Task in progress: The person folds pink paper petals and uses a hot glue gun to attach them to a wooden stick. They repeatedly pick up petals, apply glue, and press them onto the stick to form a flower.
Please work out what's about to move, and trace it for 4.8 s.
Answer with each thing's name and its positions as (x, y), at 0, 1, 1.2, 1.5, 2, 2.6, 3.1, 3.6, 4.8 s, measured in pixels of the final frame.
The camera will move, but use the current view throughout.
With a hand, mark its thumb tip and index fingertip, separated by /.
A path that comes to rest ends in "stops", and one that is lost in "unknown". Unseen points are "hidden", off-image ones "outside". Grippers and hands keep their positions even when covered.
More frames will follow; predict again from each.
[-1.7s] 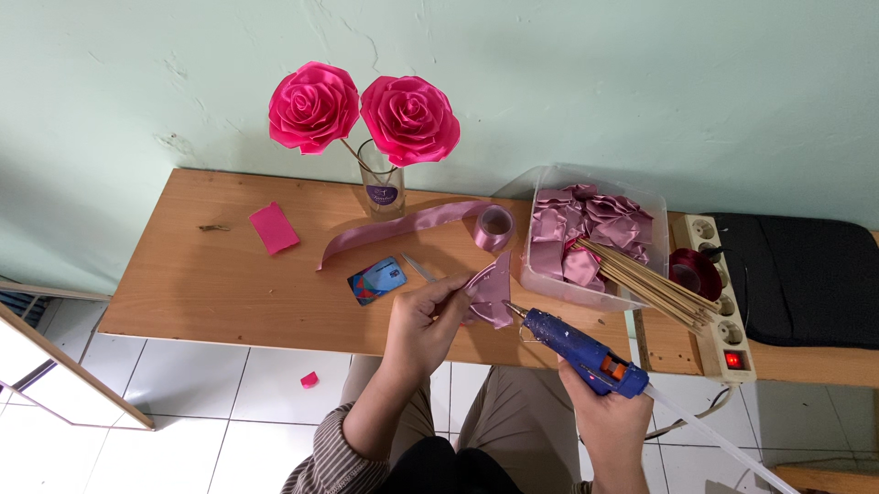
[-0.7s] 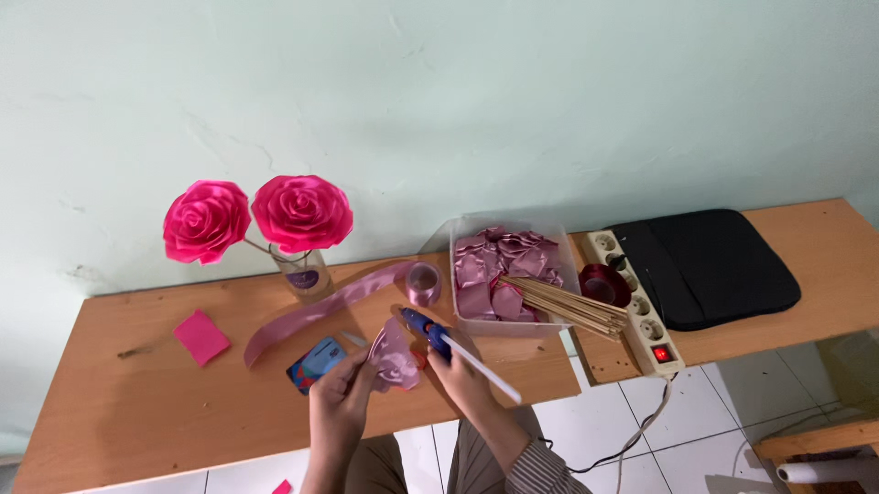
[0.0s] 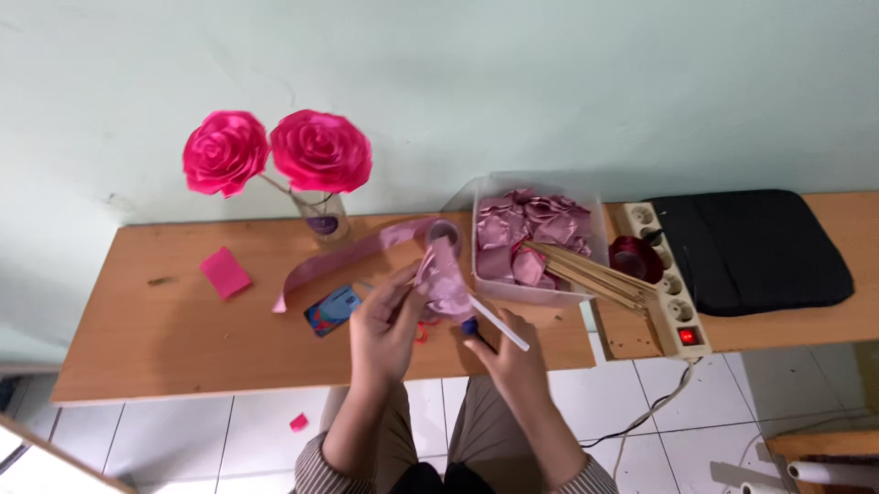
mauve satin ribbon petal: (442, 281) (432, 291) (427, 289) (411, 288) (414, 293) (433, 301) (443, 302) (444, 293) (463, 324)
left hand: (423, 288)/(424, 268) (404, 313)/(392, 263) (411, 337)/(406, 317) (404, 340)/(412, 331) (401, 336)/(400, 331) (424, 350)/(423, 344) (431, 335)/(416, 336) (428, 317)/(373, 316) (426, 355)/(433, 361)
right hand: (468, 343)/(490, 307) (446, 334)/(468, 289) (442, 332)/(466, 283) (428, 331)/(456, 282) (448, 349)/(464, 319) (452, 342)/(462, 342) (457, 332)/(478, 334) (453, 326)/(487, 314) (569, 353)/(501, 318)

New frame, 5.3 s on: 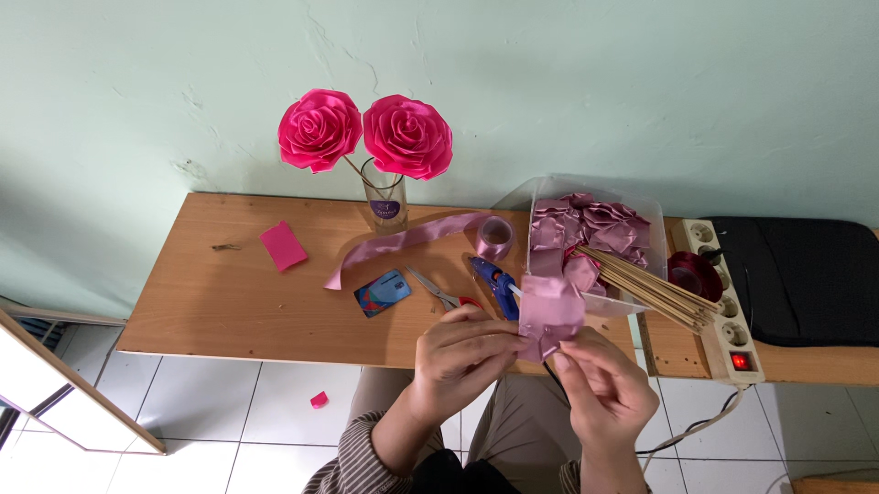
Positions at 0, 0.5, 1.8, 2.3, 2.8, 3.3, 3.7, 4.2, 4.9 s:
mauve satin ribbon petal: (549, 316) (554, 317) (558, 332) (632, 237) (610, 226) hidden hidden hidden hidden
mauve satin ribbon petal: hidden hidden hidden hidden hidden hidden (542, 262) (449, 305) (449, 313)
left hand: (518, 343)/(523, 348) (528, 362)/(527, 353) (537, 334)/(487, 314) (484, 308)/(450, 258) (429, 298)/(408, 274) (427, 298)/(422, 290) (454, 306)/(481, 315) (442, 305)/(448, 306) (436, 305)/(437, 299)
right hand: (556, 359)/(568, 345) (550, 354)/(564, 345) (555, 345)/(592, 366) (629, 254)/(662, 243) (610, 225)/(628, 214) (553, 276)/(566, 275) (555, 299)/(571, 290) (497, 344)/(516, 359) (487, 311)/(502, 304)

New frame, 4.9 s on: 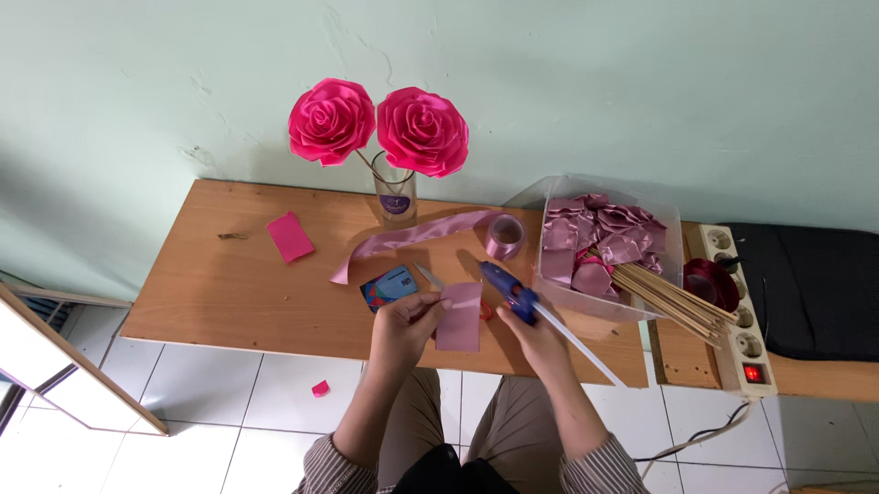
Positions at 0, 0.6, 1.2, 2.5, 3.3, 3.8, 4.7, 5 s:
blue hot glue gun: (511, 291) (587, 349) (584, 350) (580, 359) (541, 328) (493, 277) (510, 279) (510, 279)
mauve satin ribbon petal: (459, 316) (482, 334) (483, 337) (474, 304) (460, 300) (446, 296) (492, 300) (512, 306)
left hand: (446, 306)/(447, 300) (468, 322)/(472, 310) (471, 323)/(476, 313) (452, 295)/(451, 309) (437, 290)/(434, 297) (423, 287)/(424, 286) (477, 287)/(478, 289) (497, 290)/(496, 296)
right hand: (497, 313)/(512, 306) (562, 352)/(578, 377) (562, 354)/(580, 381) (560, 363)/(574, 348) (531, 342)/(551, 355) (487, 286)/(496, 282) (538, 361)/(559, 377) (554, 382)/(547, 380)

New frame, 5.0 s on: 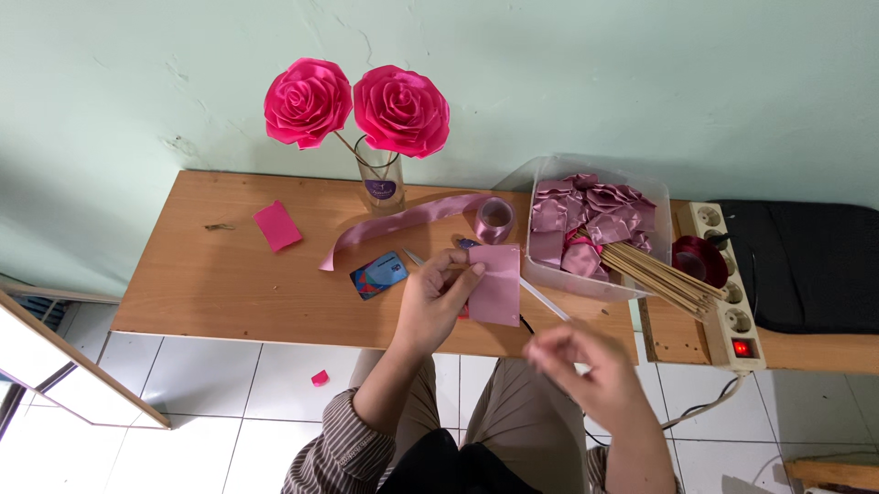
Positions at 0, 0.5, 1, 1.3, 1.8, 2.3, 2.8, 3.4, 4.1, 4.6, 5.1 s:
mauve satin ribbon petal: (494, 284) (513, 287) (531, 266) (536, 270) (539, 273) (536, 275) (540, 278) (503, 303) (488, 325) (474, 331) (471, 323)
left hand: (480, 268)/(479, 275) (500, 277)/(498, 262) (517, 304)/(519, 286) (514, 304)/(517, 284) (523, 308)/(523, 288) (519, 310)/(519, 283) (506, 306)/(518, 287) (500, 290)/(505, 282) (484, 291)/(497, 288) (479, 290)/(462, 326) (474, 283)/(470, 312)
right hand: (536, 358)/(530, 356) (533, 322)/(527, 313) (540, 305)/(536, 295) (536, 303)/(539, 293) (537, 300)/(539, 292) (546, 305)/(555, 285) (522, 307)/(517, 299) (498, 324)/(501, 324) (514, 315)/(513, 305) (500, 318)/(492, 314) (502, 317)/(491, 304)

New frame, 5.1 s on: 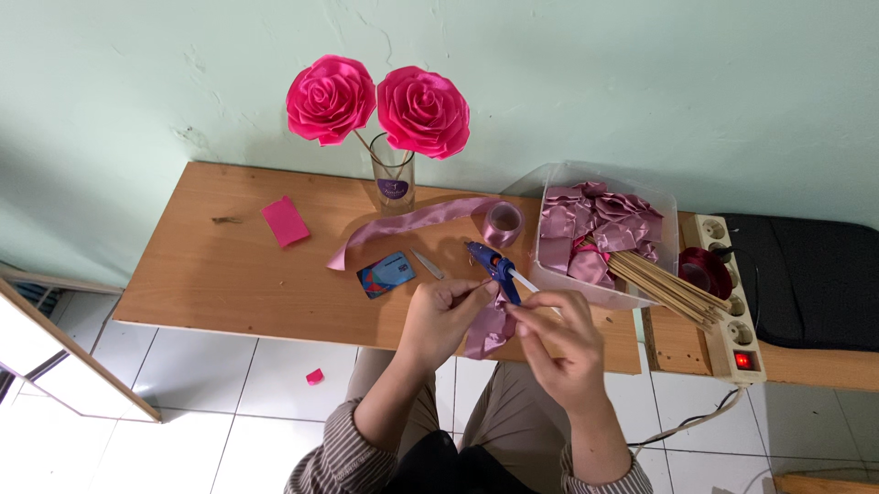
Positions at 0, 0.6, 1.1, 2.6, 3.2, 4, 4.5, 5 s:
blue hot glue gun: (494, 268) (494, 268) (494, 268) (580, 307) (568, 331) (570, 333) (569, 332) (588, 333)
mauve satin ribbon petal: (489, 325) (495, 336) (508, 297) (480, 293) (492, 299) (497, 302) stops
left hand: (492, 285)/(488, 314) (511, 303)/(516, 306) (471, 304)/(468, 257) (470, 287)/(479, 269) (480, 295)/(494, 285) (486, 296)/(497, 284) stops
right hand: (521, 320)/(511, 306) (511, 325)/(512, 329) (531, 303)/(526, 300) (557, 327)/(564, 321) (544, 338)/(555, 377) (548, 338)/(559, 374) (547, 341)/(559, 376) (565, 342)/(580, 381)

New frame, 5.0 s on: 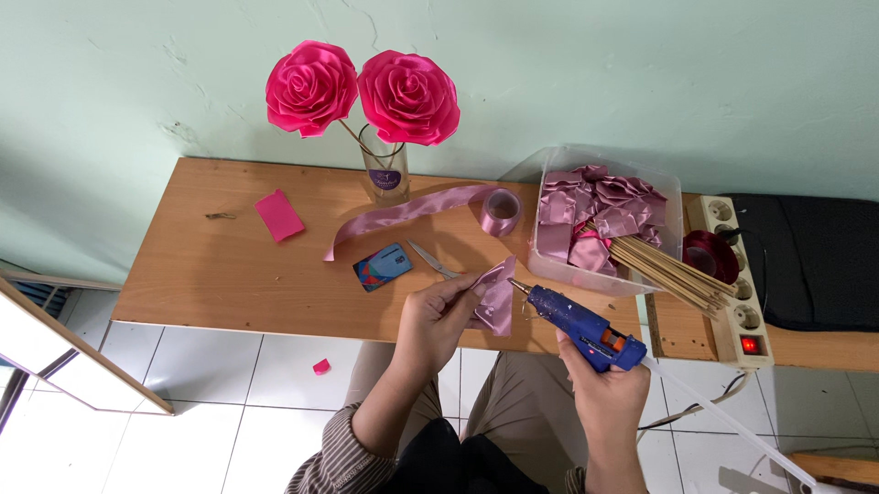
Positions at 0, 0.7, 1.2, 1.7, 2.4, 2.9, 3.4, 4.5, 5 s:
blue hot glue gun: (584, 328) (569, 343) (554, 343) (569, 343) (529, 288) (491, 263) (514, 263) stops
mauve satin ribbon petal: (494, 295) (485, 289) (483, 288) (477, 287) (461, 277) (452, 271) (493, 281) (534, 293) (533, 297)
left hand: (481, 290)/(495, 276) (472, 283)/(484, 271) (469, 283)/(485, 271) (462, 282)/(476, 272) (447, 271)/(454, 257) (434, 268)/(441, 254) (473, 278)/(484, 258) (525, 330)/(527, 330) (531, 340)/(526, 333)
right hand: (562, 335)/(577, 375) (550, 351)/(562, 374) (539, 351)/(551, 373) (553, 349)/(574, 384) (523, 311)/(537, 300) (484, 277)/(505, 274) (516, 351)/(525, 323) (548, 332)/(584, 283) (551, 351)/(564, 337)

